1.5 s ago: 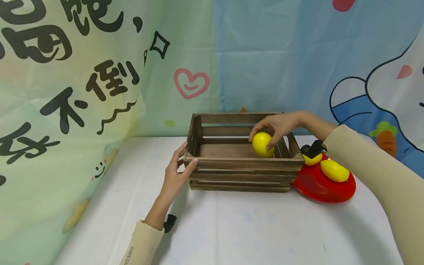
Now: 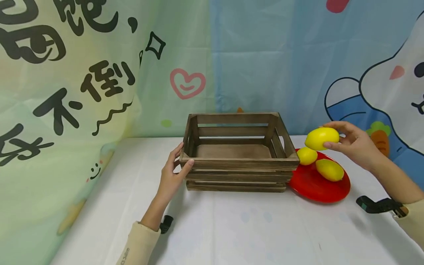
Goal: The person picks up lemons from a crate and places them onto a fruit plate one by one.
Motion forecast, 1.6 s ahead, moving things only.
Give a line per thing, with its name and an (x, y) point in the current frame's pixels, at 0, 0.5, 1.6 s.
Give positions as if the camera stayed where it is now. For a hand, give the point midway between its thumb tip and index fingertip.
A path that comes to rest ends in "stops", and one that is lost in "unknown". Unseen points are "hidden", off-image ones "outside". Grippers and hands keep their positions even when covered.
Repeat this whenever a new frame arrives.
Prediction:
yellow lemon: (322, 138) (319, 166) hidden
right hand: (326, 135) (325, 162) unknown

